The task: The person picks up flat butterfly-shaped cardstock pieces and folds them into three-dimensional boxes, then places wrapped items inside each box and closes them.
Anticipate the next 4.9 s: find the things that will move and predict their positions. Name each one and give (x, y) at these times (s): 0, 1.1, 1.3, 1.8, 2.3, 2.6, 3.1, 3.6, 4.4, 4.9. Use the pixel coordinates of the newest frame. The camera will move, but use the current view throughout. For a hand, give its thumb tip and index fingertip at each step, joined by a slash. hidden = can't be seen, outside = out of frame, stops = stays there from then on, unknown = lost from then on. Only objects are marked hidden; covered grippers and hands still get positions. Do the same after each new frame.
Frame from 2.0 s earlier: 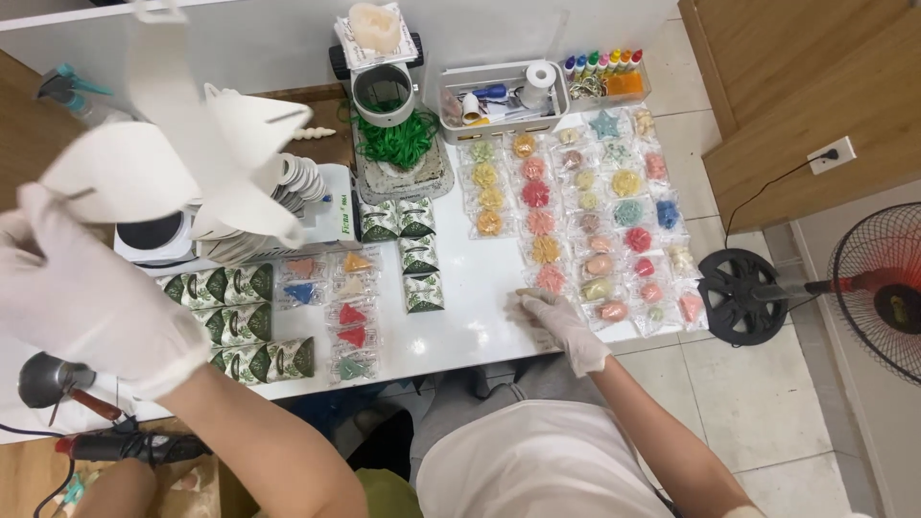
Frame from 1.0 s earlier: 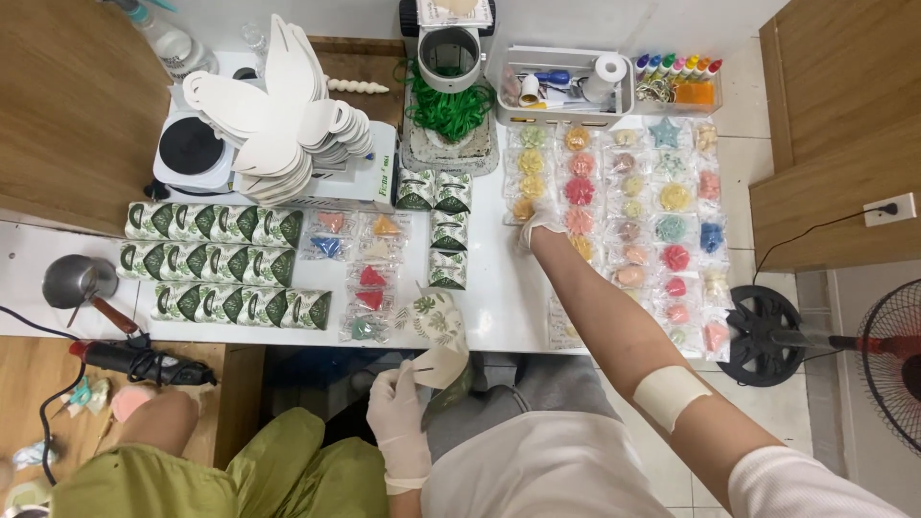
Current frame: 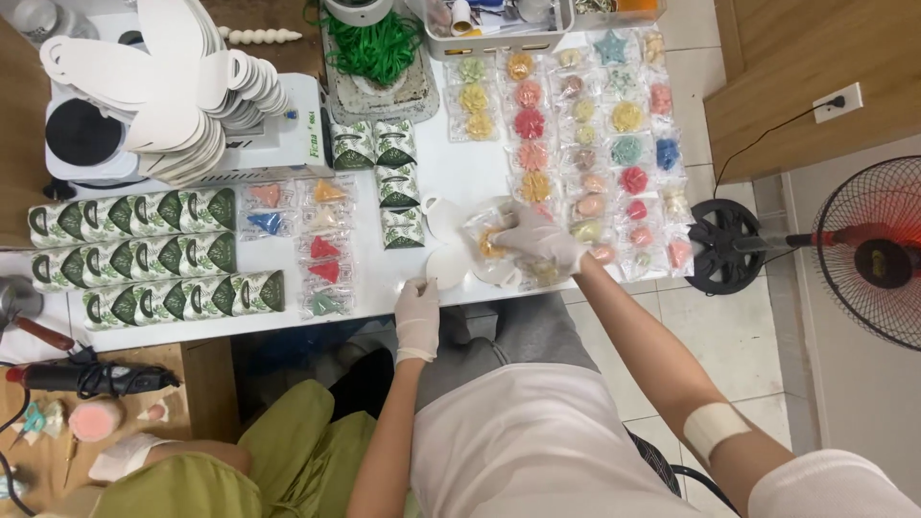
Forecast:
butterfly-shaped cardstock box, white with green leaf print: (469, 245) (477, 250) (486, 248) (486, 248) (480, 250) (482, 248) (488, 250) (487, 245) (488, 244) (484, 262)
left hand: (434, 281)/(434, 287) (459, 294)/(456, 305) (497, 311)/(492, 334) (458, 261)/(439, 248) (476, 255)/(454, 249) (479, 258)/(445, 242) (493, 269)/(480, 223) (498, 262)/(488, 220) (488, 265)/(489, 229) (481, 270)/(479, 250)
right hand: (492, 235)/(499, 210) (505, 262)/(525, 238) (526, 270)/(552, 244) (524, 259)/(537, 236) (494, 251)/(510, 233) (492, 259)/(506, 230) (498, 267)/(496, 236) (501, 266)/(494, 247) (480, 259)/(492, 253) (498, 262)/(499, 254)

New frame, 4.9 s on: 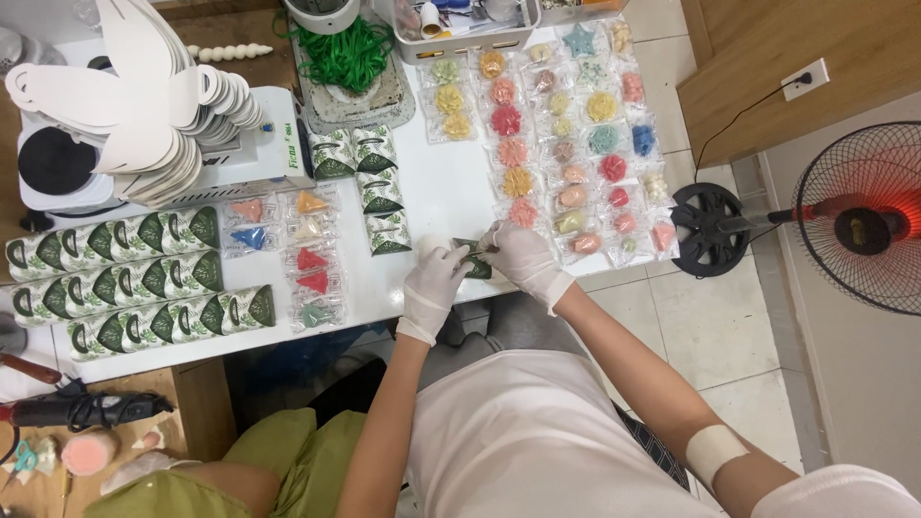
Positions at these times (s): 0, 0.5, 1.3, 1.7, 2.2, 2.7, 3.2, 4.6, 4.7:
butterfly-shaped cardstock box, white with green leaf print: (471, 258) (467, 265) (451, 274) (442, 271) stops
left hand: (467, 266)/(464, 246) (463, 269)/(456, 268) (445, 273)/(437, 273) (439, 279)/(431, 278) stops
right hand: (485, 257)/(485, 249) (477, 269)/(477, 257) (460, 271)/(458, 265) (455, 277)/(452, 264) (526, 240)/(511, 228) (519, 255)/(519, 239) (522, 249)/(519, 242) (511, 272)/(506, 245) (491, 282)/(488, 247)

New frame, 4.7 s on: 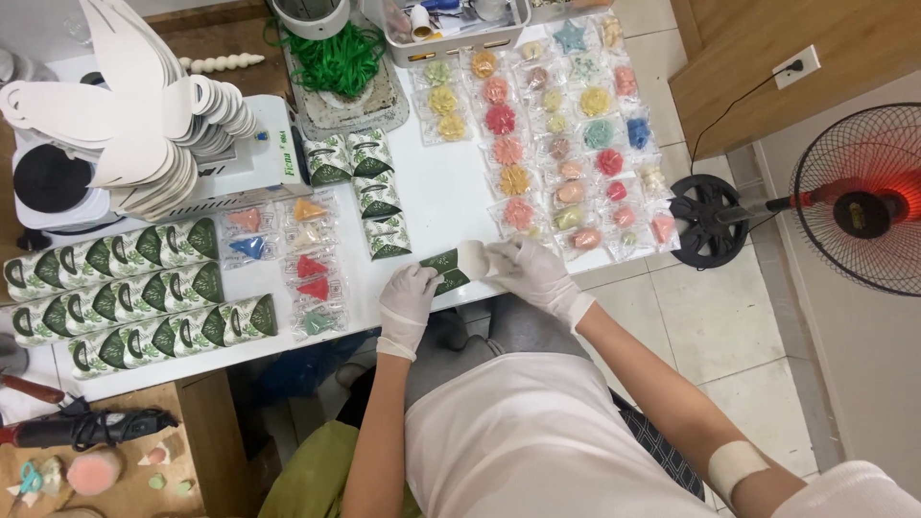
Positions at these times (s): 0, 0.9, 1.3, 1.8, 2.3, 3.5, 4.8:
butterfly-shaped cardstock box, white with green leaf print: (445, 270) (444, 273) (447, 274) (450, 269) (451, 268) (442, 282) (462, 261)
left hand: (441, 279)/(433, 278) (434, 305)/(412, 276) (443, 283)/(433, 266) (447, 283)/(442, 268) (450, 278)/(441, 264) (433, 304)/(416, 285) (448, 275)/(440, 250)
right hand: (497, 281)/(492, 246) (456, 275)/(455, 269) (460, 274)/(460, 267) (460, 272)/(456, 265) (464, 272)/(461, 265) (448, 279)/(437, 265) (473, 265)/(471, 259)

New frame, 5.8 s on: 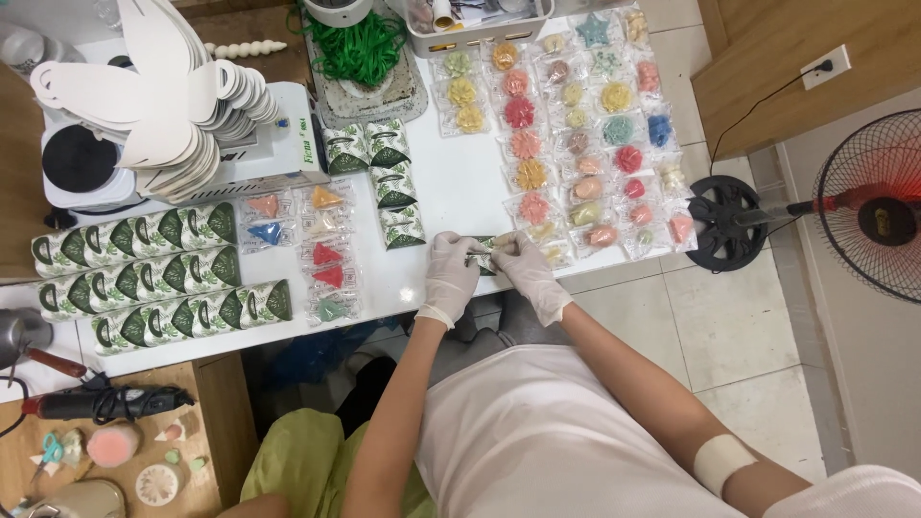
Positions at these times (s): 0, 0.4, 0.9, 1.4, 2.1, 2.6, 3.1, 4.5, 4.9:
butterfly-shaped cardstock box, white with green leaf print: (484, 255) (480, 255) (419, 283) (406, 270) (427, 243) stops
butterfly-shaped cardstock box, white with green leaf print: (161, 96) (161, 96) (161, 96) (161, 96) (161, 96) (161, 96) (161, 96) (437, 163) (447, 162)
left hand: (472, 261)/(480, 251) (475, 262)/(476, 254) (418, 290)/(398, 268) (405, 279)/(384, 257) (141, 160)/(114, 211) (115, 179)/(88, 212) (82, 191)/(69, 216) (399, 237)/(408, 244) (412, 240)/(418, 243)
right hand: (494, 254)/(496, 246) (494, 257)/(500, 249) (441, 285)/(441, 270) (427, 270)/(430, 253) (620, 380)/(605, 379) unknown

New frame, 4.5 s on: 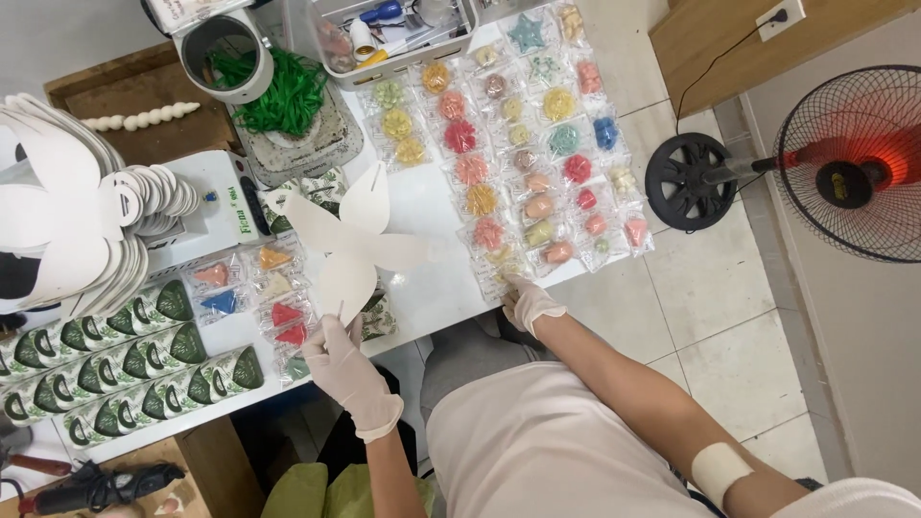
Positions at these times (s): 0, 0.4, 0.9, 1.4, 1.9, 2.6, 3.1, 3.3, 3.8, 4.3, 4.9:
butterfly-shaped cardstock box, white with green leaf print: (353, 248) (367, 240) (326, 257) (413, 242) (454, 211) (436, 209) (442, 219) (444, 217) (440, 227) stops
wrapped pale yellow flower piece: (409, 150) (409, 150) (409, 150) (430, 131) (457, 109) (477, 210) (442, 215) (443, 213) (439, 226) stops
left hand: (326, 321)/(338, 325) (343, 319)/(350, 318) (344, 356)/(349, 351) (423, 312)/(427, 309) (432, 279)/(436, 279) (377, 198)/(376, 195) (455, 268)/(448, 277) (449, 260)/(447, 262) (422, 264)/(424, 269) (441, 238)/(419, 240) (439, 227)/(409, 236)
right hand: (504, 274)/(510, 286) (511, 275)/(515, 287) (417, 132)/(412, 155) (383, 103)/(388, 121) (454, 109)/(465, 116) (478, 213)/(481, 198) (446, 217)/(451, 200) (445, 217)/(449, 196) (455, 226)/(435, 202) (473, 230)/(440, 227) (468, 214)/(450, 203)

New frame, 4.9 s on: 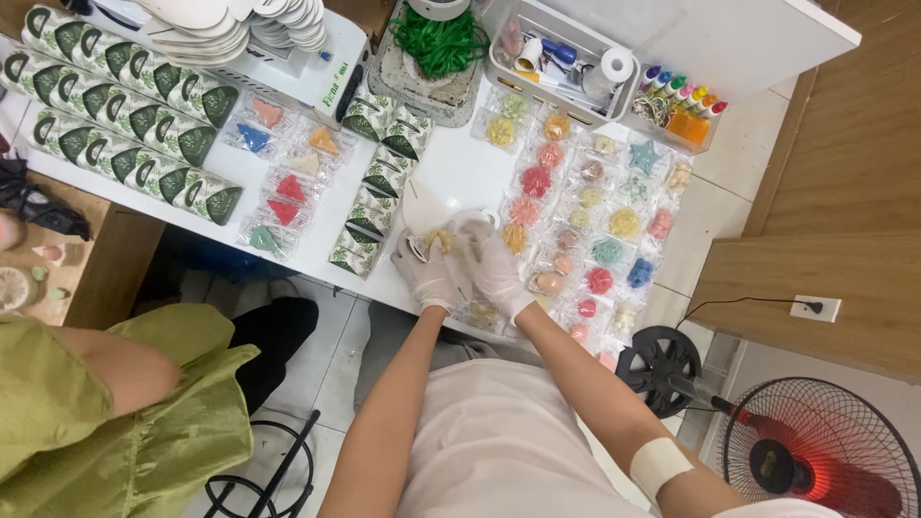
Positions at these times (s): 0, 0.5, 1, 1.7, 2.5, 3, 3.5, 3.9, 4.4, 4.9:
butterfly-shaped cardstock box, white with green leaf print: (439, 240) (438, 242) (445, 242) (442, 247) (448, 259) (437, 261) stops
left hand: (437, 241)/(409, 229) (436, 240)/(410, 230) (455, 257)/(442, 215) (447, 260)/(441, 223) (441, 261)/(436, 258) (400, 305)/(376, 293) (432, 281)/(420, 258) (437, 280)/(421, 256) (431, 282)/(424, 258) (432, 269)/(426, 259)
right hand: (468, 250)/(461, 230) (470, 235)/(476, 220) (460, 249)/(460, 224) (446, 253)/(448, 235) (458, 263)/(454, 255) (454, 257)/(455, 253) (445, 256)/(443, 255) (444, 259)/(441, 258) (443, 262)/(440, 261) (447, 258)/(439, 248)

